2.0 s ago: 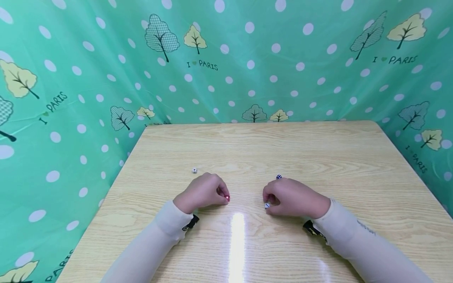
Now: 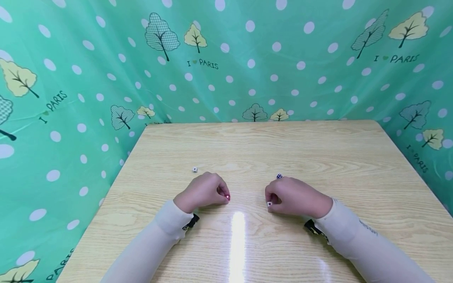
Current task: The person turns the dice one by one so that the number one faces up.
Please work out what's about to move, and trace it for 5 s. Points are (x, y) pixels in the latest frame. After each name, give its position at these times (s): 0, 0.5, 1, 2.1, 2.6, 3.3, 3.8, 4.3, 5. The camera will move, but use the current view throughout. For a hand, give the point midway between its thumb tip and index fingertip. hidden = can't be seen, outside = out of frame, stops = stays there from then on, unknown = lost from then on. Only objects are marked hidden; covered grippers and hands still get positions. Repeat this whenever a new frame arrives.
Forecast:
red die: (228, 198) (228, 198) (228, 198) (225, 192) (217, 183) (208, 174) (201, 171) stops
left hand: (225, 203) (225, 203) (225, 203) (222, 196) (214, 186) (204, 177) (197, 173) stops

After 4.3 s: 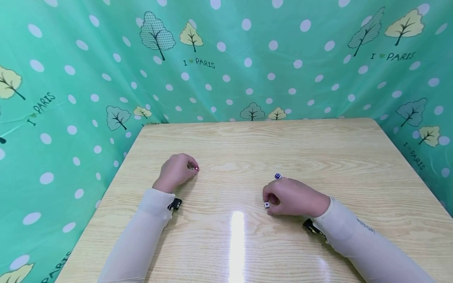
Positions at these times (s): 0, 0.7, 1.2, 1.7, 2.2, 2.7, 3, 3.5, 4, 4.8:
left hand: (194, 171) (193, 174) (193, 174) (193, 175) (194, 174) (208, 179) (218, 185) (227, 195) (233, 206) (249, 211)
right hand: (266, 210) (266, 211) (266, 210) (262, 212) (263, 208) (272, 194) (275, 189) (282, 183) (290, 178) (291, 181)

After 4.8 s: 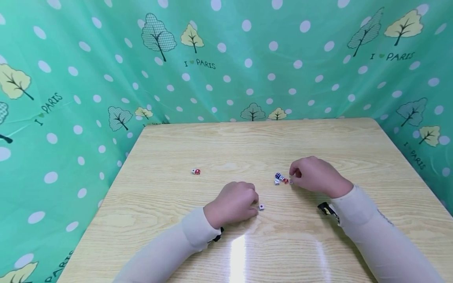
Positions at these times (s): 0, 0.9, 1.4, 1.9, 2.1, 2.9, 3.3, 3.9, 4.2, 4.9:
white die: (261, 208) (259, 204) (255, 201) (248, 202) (240, 201) (225, 200) (223, 201) (224, 200) (223, 200) (227, 199)
white die: (292, 182) (290, 180) (290, 180) (291, 180) (291, 180) (290, 182) (285, 185) (273, 196) (272, 197) (268, 200)
left hand: (250, 211) (251, 207) (248, 204) (240, 205) (231, 205) (218, 205) (219, 205) (218, 204) (219, 204) (223, 204)
right hand: (291, 180) (289, 184) (289, 184) (289, 184) (289, 184) (288, 186) (282, 189) (272, 199) (272, 201) (267, 205)

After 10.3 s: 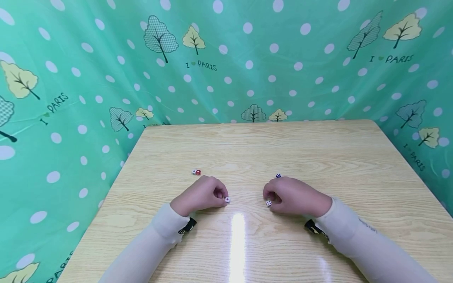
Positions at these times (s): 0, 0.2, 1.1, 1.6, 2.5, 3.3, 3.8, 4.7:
white die: (228, 200) (228, 200) (227, 200) (227, 200) (219, 189) (205, 173) stops
left hand: (223, 204) (223, 205) (223, 205) (223, 204) (216, 192) (202, 174) (200, 174) (199, 175)

